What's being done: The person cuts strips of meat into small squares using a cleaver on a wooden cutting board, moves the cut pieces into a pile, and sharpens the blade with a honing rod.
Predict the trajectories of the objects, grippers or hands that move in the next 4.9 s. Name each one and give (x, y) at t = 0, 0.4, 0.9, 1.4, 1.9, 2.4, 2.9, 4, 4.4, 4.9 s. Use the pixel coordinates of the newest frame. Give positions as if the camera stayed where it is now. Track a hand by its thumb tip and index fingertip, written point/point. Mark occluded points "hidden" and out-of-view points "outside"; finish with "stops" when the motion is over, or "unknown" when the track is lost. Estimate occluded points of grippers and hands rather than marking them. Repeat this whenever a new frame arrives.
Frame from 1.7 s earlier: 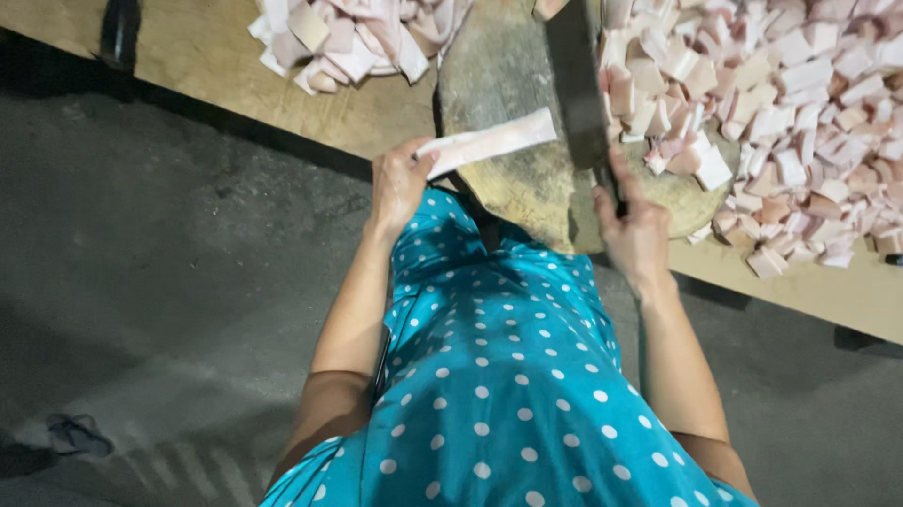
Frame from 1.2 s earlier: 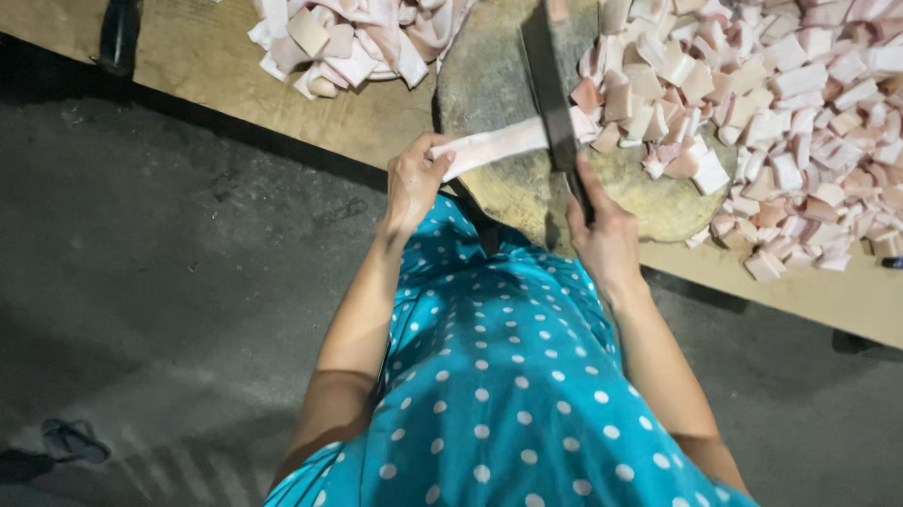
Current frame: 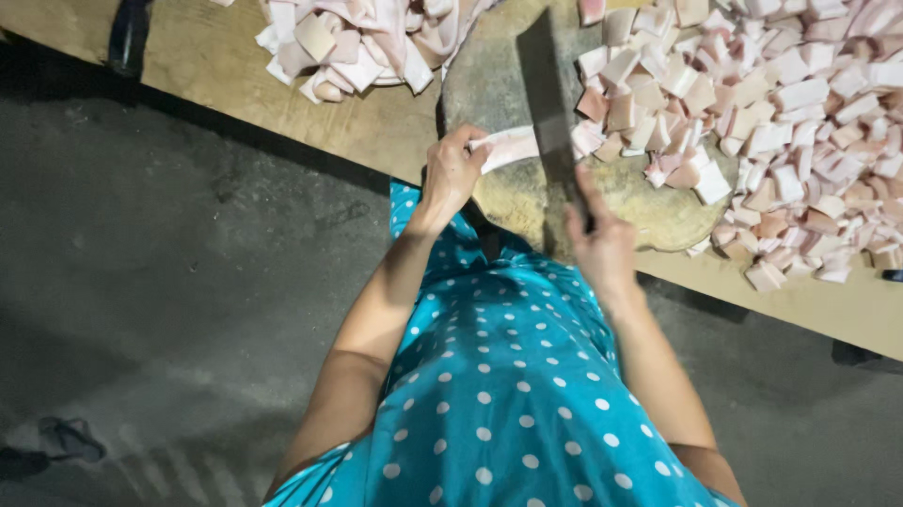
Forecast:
steel meat cleaver: (547, 110) (634, 83) (631, 85) (533, 100) (510, 130) (616, 102) (609, 104) (618, 80) (585, 91) (539, 88)
pale strip of pork skin: (508, 145) (515, 139) (516, 138) (506, 141) (528, 113) hidden hidden hidden hidden hidden
short pale strip of pork skin: hidden hidden hidden hidden hidden (437, 13) (529, 126) (528, 128) stops
left hand: (487, 146)/(482, 137) (498, 137)/(494, 128) (501, 130)/(501, 121) (502, 135)/(499, 125) (409, 42)/(401, 29) outside (513, 110)/(507, 124) (507, 116)/(501, 119) (504, 128)/(496, 129) (511, 125)/(502, 125)
right hand: (569, 210)/(584, 167) (619, 205)/(653, 172) (625, 207)/(666, 168) (555, 200)/(568, 156) (539, 228)/(547, 186) (618, 202)/(644, 161) (615, 203)/(639, 155) (599, 202)/(631, 163) (592, 189)/(616, 146) (569, 195)/(583, 149)

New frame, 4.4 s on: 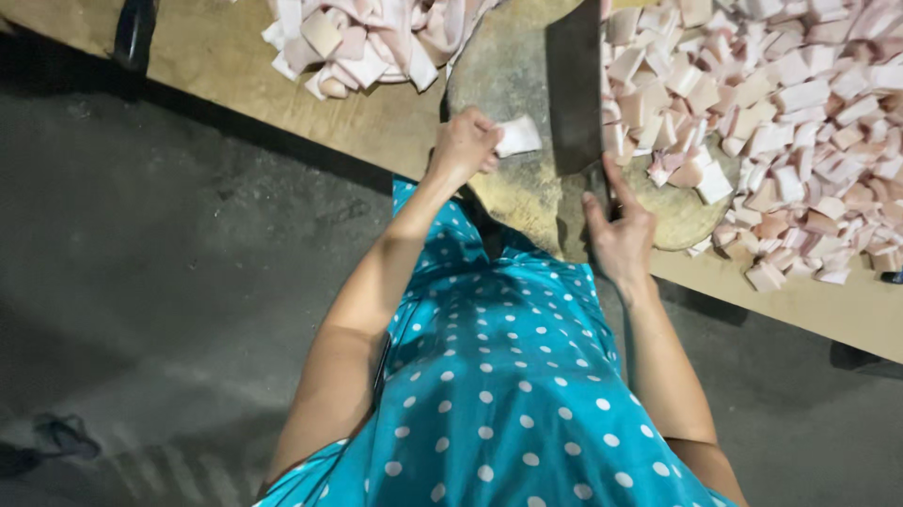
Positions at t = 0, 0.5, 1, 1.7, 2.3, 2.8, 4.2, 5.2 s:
steel meat cleaver: (580, 96) (535, 93) (603, 88) (549, 83) (612, 102) (613, 99) (653, 68) (581, 71)
pale strip of pork skin: hidden hidden hidden hidden outside (535, 125) (513, 131) (508, 129)
left hand: (501, 132)/(493, 133) (508, 129)/(500, 129) (497, 125)/(488, 115) (415, 72)/(423, 56) (425, 21)/(422, 0) (502, 152)/(499, 122) (482, 141)/(476, 130) (495, 136)/(492, 126)
right hand: (588, 192)/(610, 151) (565, 199)/(578, 153) (591, 205)/(623, 168) (570, 212)/(592, 166) (618, 206)/(644, 164) (617, 202)/(644, 156) (625, 178)/(669, 135) (595, 187)/(619, 139)

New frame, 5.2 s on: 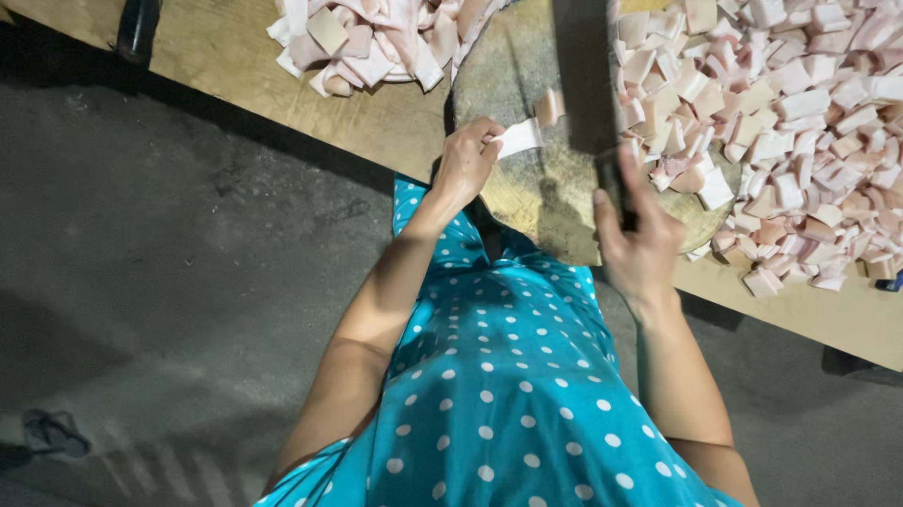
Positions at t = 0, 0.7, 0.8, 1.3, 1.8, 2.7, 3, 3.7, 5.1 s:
steel meat cleaver: (588, 82) (555, 89) (509, 109) (622, 116) (623, 111) (655, 77) (600, 80) (601, 81) (652, 73)
pale strip of pork skin: (515, 137) (497, 142) (497, 142) hidden hidden hidden hidden hidden hidden
pale strip of pork skin: hidden hidden hidden (422, 20) (448, 38) (511, 122) (503, 120) (502, 127) (517, 121)
left hand: (500, 142)/(498, 132) (427, 104)/(427, 85) (407, 69)/(405, 59) (438, 53)/(433, 21) outside (458, 129)/(450, 109) (457, 129)/(453, 116) (461, 137)/(458, 124) (492, 124)/(487, 115)
right hand: (600, 197)/(624, 150) (577, 216)/(598, 172) (551, 228)/(564, 187) (628, 216)/(653, 178) (627, 213)/(655, 166) (630, 181)/(674, 145) (617, 173)/(646, 132) (616, 184)/(636, 141) (633, 185)/(671, 139)

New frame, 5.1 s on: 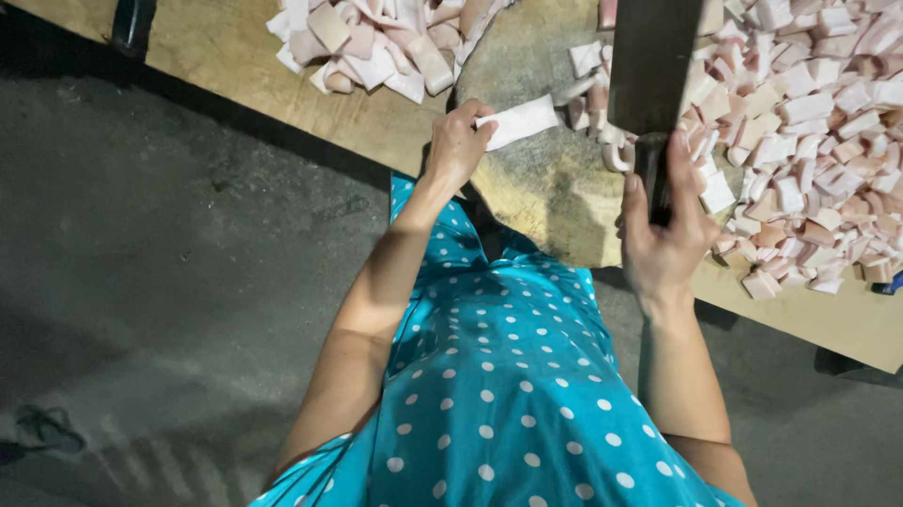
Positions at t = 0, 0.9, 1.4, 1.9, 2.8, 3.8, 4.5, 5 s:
steel meat cleaver: (652, 76) (533, 100) (546, 82) (587, 74) (618, 102) (568, 54) (703, 43) (662, 50)
pale strip of pork skin: hidden hidden hidden hidden outside (512, 103) stops
left hand: (491, 124)/(486, 114) (499, 123)/(492, 113) (478, 117)/(479, 100) (493, 120)/(496, 95) outside (478, 110)/(473, 102) (481, 117)/(476, 109) (492, 112)/(488, 104)
right hand: (631, 188)/(669, 143) (561, 204)/(573, 163) (568, 200)/(588, 166) (589, 201)/(617, 154) (623, 206)/(651, 160) (575, 156)/(595, 114) (665, 164)/(718, 122) (640, 171)/(684, 126)

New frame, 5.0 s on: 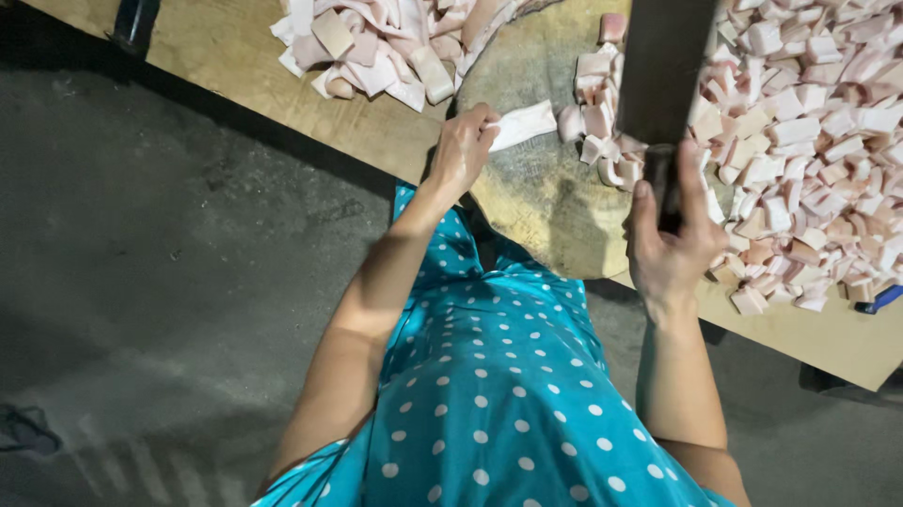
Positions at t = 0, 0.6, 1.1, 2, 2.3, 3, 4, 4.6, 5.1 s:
steel meat cleaver: (663, 79) (652, 84) (601, 90) (544, 98) (534, 142) (616, 137) (629, 105) (608, 99) (654, 99)
pale strip of pork skin: (519, 125) (521, 131) (522, 134) (518, 154) (556, 118) hidden hidden hidden hidden
pale strip of pork skin: hidden hidden hidden (438, 71) (433, 63) (564, 102) (526, 153) (528, 148) (525, 146)
left hand: (495, 128)/(492, 120) (506, 129)/(501, 125) (505, 127)/(507, 126) (432, 83)/(427, 57) (450, 72)/(421, 45) (530, 114)/(548, 100) (491, 162)/(484, 154) (498, 152)/(493, 149) (505, 147)/(502, 146)
right hand: (639, 192)/(683, 152) (639, 192)/(678, 155) (601, 211)/(623, 166) (573, 224)/(597, 178) (563, 241)/(573, 196) (620, 232)/(648, 185) (623, 214)/(663, 182) (615, 205)/(653, 169) (632, 209)/(674, 168)

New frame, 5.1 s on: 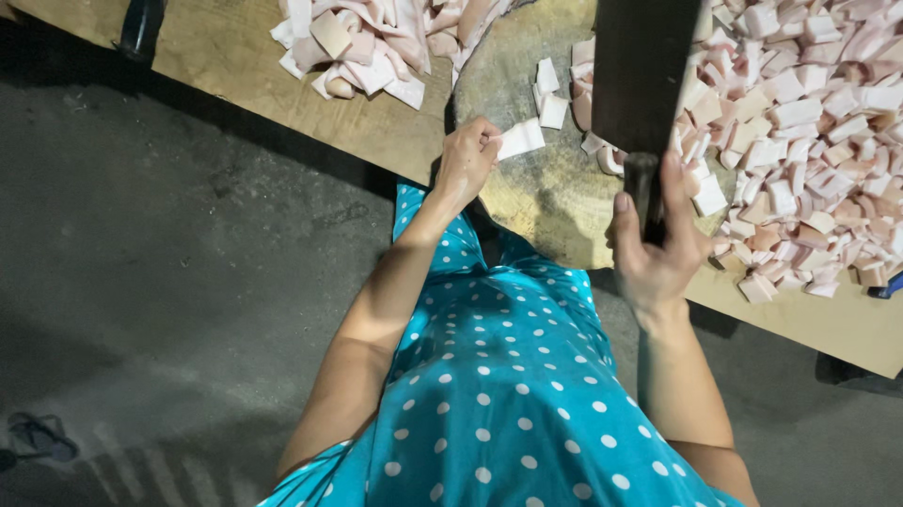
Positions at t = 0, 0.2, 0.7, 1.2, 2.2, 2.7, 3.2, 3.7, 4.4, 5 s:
steel meat cleaver: (641, 85) (530, 99) (582, 82) (576, 77) (603, 125) (601, 113) (602, 120) (565, 93) (534, 100) (687, 83)
pale strip of pork skin: hidden hidden hidden hidden (412, 13) (529, 137) (525, 142) (513, 145) (494, 147) (514, 132)
left hand: (499, 140)/(496, 139) (497, 138)/(492, 138) (499, 135)/(494, 122) (482, 129)/(485, 114) outside (471, 116)/(475, 106) (490, 143)/(482, 140) (473, 151)/(463, 146) (470, 145)/(463, 140) (494, 135)/(485, 128)
right hand: (624, 196)/(663, 152) (563, 196)/(578, 171) (590, 200)/(621, 167) (583, 201)/(608, 154) (613, 223)/(637, 179) (613, 219)/(633, 175) (610, 218)/(632, 174) (589, 194)/(613, 165) (559, 199)/(572, 150) (653, 194)/(705, 155)

